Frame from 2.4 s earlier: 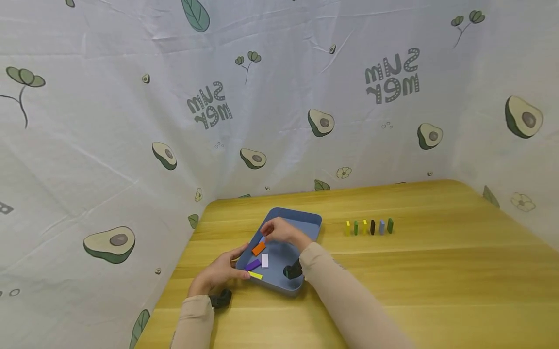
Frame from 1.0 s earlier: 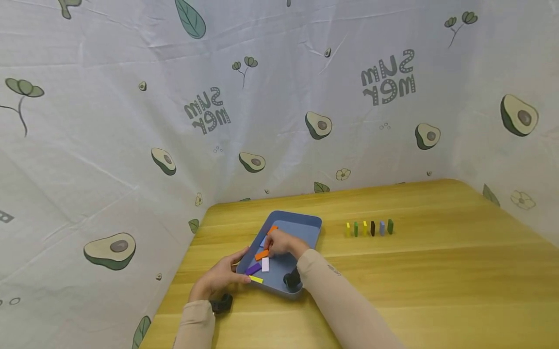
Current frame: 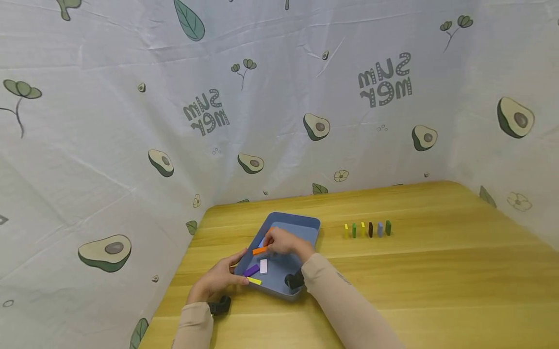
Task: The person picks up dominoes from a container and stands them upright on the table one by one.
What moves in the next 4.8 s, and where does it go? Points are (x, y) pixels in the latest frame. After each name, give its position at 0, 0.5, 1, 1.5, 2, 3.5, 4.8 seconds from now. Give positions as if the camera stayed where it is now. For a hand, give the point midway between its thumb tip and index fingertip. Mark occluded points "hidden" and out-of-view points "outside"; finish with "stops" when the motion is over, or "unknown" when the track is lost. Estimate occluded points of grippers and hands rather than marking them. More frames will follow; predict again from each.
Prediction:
orange domino: (259, 251) (262, 241) (274, 236) (302, 231) (320, 230) (347, 248) (348, 249)
right hand: (275, 252) (275, 241) (286, 233) (312, 224) (330, 226) (356, 244) (355, 235)

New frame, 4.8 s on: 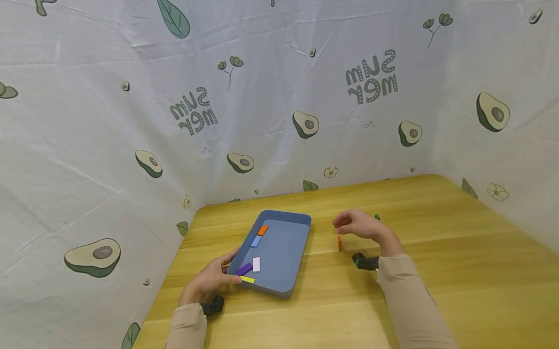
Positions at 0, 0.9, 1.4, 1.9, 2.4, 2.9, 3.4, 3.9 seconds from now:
right hand: (345, 230) (310, 238) (281, 242) (267, 248) (268, 257) (267, 264) stops

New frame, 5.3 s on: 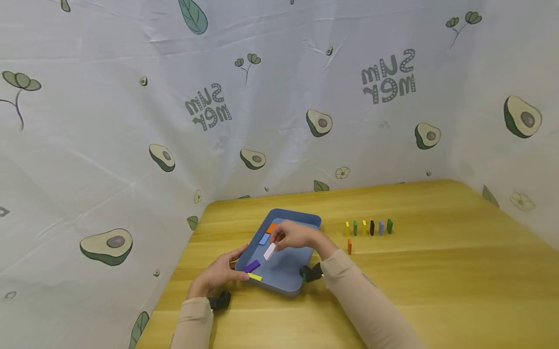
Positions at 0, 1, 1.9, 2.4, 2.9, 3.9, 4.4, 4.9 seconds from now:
white domino: (270, 251) (304, 232) (350, 229) (356, 236) (358, 243) stops
right hand: (282, 250) (315, 231) (360, 227) (368, 234) (367, 241) (368, 239) (357, 223) (323, 225)

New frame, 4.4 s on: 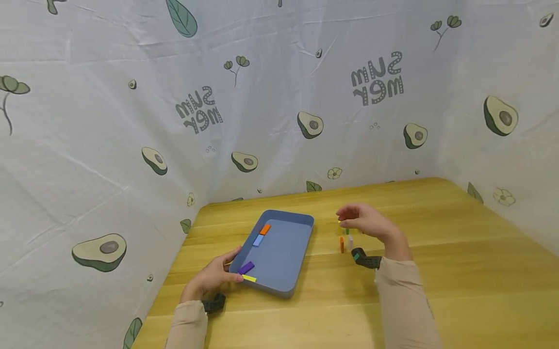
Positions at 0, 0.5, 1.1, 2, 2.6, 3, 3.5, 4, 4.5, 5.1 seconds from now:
right hand: (349, 222) (316, 225) (280, 219) (280, 227) (280, 229) (279, 232) (280, 237) (280, 240) (281, 240) (278, 236)

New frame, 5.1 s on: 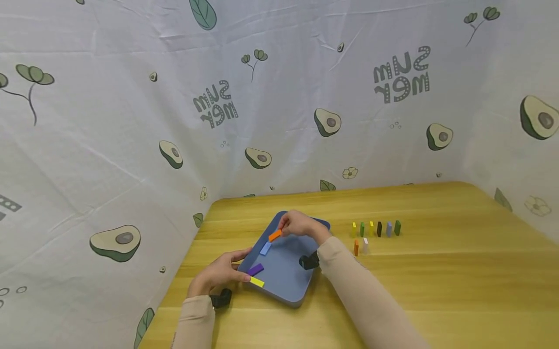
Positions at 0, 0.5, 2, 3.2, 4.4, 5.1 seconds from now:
orange domino: (275, 235) (276, 234) (321, 225) (370, 229) (373, 246) (374, 247)
right hand: (290, 235) (290, 234) (332, 221) (381, 227) (384, 246) (384, 244)

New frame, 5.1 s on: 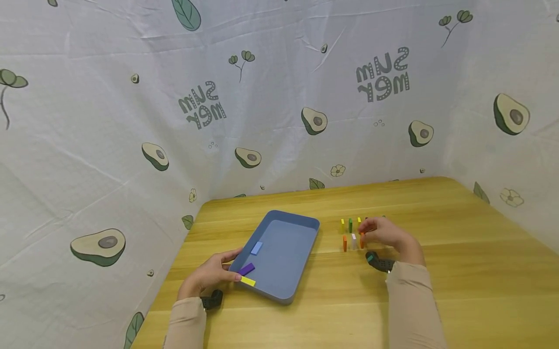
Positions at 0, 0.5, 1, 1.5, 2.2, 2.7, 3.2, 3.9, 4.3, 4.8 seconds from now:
right hand: (372, 237) (360, 221) (325, 222) (288, 235) (267, 237) (267, 241) (270, 246) (271, 247) (273, 249) (273, 252)

